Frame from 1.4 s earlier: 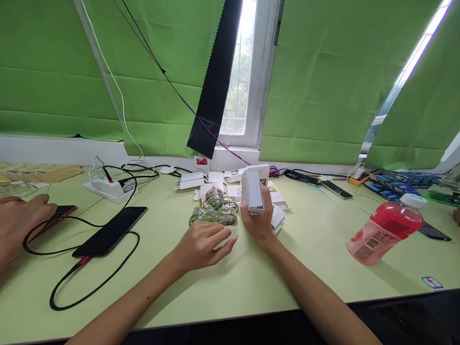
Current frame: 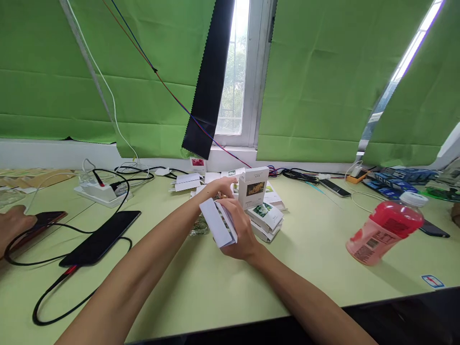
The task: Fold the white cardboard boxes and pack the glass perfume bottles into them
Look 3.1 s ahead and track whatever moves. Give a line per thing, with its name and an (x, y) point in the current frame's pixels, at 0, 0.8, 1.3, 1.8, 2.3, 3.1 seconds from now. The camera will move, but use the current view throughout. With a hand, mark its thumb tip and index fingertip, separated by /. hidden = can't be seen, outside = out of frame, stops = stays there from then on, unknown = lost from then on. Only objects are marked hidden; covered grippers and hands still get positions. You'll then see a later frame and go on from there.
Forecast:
folded white cardboard box: (218, 222) (216, 221) (211, 220) (207, 225) (211, 216) (209, 218)
flat white carton with green flower picture: (234, 189) (220, 179) (210, 169) (205, 161) (224, 168) (231, 178)
left hand: (233, 200)/(239, 185) (204, 186)/(214, 167) (196, 179)/(204, 157) (186, 170)/(199, 149) (214, 183)/(210, 160) (232, 191)/(243, 173)
right hand: (215, 231)/(217, 201) (215, 233)/(212, 205) (209, 234)/(208, 208) (210, 242)/(202, 215) (214, 232)/(209, 208) (208, 235)/(206, 211)

